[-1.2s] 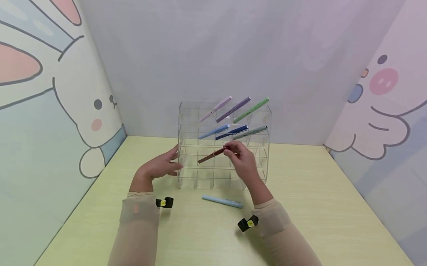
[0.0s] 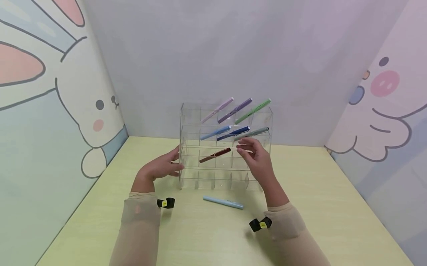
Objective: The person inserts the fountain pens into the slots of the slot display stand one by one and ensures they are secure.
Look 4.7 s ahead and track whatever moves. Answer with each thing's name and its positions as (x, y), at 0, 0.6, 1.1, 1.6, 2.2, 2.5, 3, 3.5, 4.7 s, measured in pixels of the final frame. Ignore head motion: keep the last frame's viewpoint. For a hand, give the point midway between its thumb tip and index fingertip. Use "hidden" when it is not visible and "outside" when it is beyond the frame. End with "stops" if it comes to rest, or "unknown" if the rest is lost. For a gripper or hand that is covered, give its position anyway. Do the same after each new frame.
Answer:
light blue fountain pen: (223, 202) (223, 202) (223, 202) (224, 203) (224, 191) (227, 185) (245, 158) (252, 151) (234, 155)
right hand: (241, 146) (242, 173) (236, 207) (240, 207) (233, 188) (235, 174) (259, 151) (266, 146) (244, 152)

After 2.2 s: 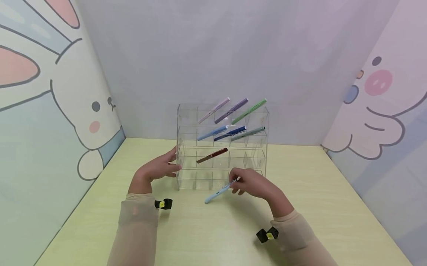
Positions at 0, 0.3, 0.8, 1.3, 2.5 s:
light blue fountain pen: (222, 191) (224, 185) (242, 158) (248, 150) (231, 155)
right hand: (231, 188) (232, 174) (255, 151) (262, 145) (241, 152)

